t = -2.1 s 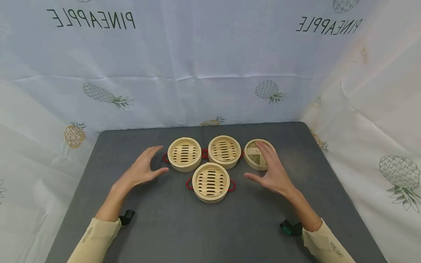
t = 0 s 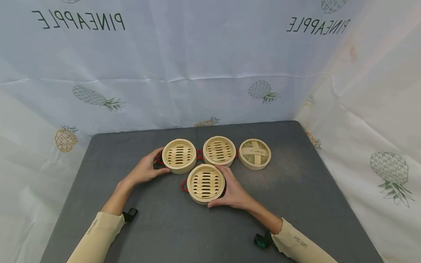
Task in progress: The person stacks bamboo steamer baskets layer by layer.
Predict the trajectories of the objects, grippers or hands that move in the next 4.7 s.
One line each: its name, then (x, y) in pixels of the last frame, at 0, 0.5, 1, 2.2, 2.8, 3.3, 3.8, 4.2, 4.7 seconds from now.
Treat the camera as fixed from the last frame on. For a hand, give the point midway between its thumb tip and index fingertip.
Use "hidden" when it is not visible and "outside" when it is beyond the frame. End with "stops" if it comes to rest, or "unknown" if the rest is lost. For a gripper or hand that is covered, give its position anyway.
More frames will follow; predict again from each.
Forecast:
bamboo steamer basket with red handles: (206, 184) (203, 185) (203, 185) (198, 173) (195, 165) (190, 161) (185, 157) (181, 154) (178, 151)
right hand: (210, 186) (208, 187) (206, 186) (202, 173) (199, 165) (194, 160) (189, 156) (184, 152) (183, 150)

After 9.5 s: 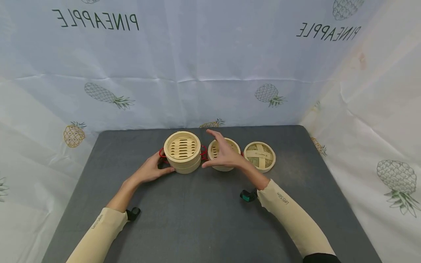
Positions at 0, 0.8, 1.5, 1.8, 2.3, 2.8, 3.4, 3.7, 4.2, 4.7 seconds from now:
right hand: (203, 147) (217, 151) (222, 153) (223, 153) (224, 152) (223, 152) (225, 154) (225, 156) (226, 158) (224, 160)

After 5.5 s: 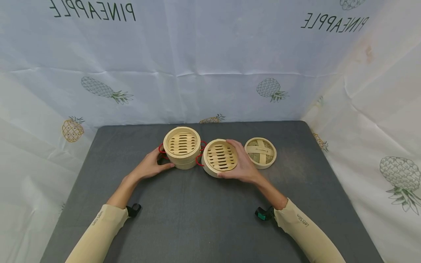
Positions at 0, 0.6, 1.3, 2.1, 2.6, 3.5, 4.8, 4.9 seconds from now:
bamboo steamer basket with red handles: (220, 158) (220, 159) (219, 157) (215, 150) (212, 146) (205, 139) (194, 135) (193, 135)
right hand: (222, 157) (221, 158) (220, 156) (216, 150) (213, 145) (205, 139) (195, 133) (194, 133)

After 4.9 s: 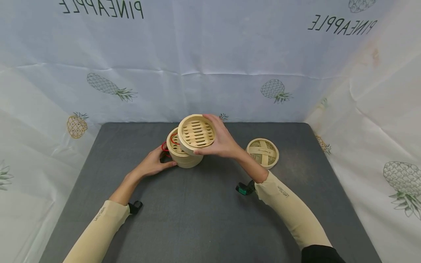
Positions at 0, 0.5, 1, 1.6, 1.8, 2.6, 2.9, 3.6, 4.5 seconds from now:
bamboo steamer basket with red handles: (197, 134) (191, 134) (187, 134) (184, 134) (183, 134) (183, 135) (183, 135) hidden (182, 135)
right hand: (198, 132) (191, 131) (185, 131) stops

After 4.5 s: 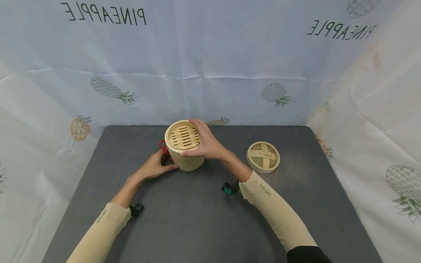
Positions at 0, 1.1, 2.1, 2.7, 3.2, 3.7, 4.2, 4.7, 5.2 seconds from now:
right hand: (184, 135) (184, 134) (184, 133) (191, 133) (212, 133) (236, 135) (254, 139) (260, 149) (265, 153)

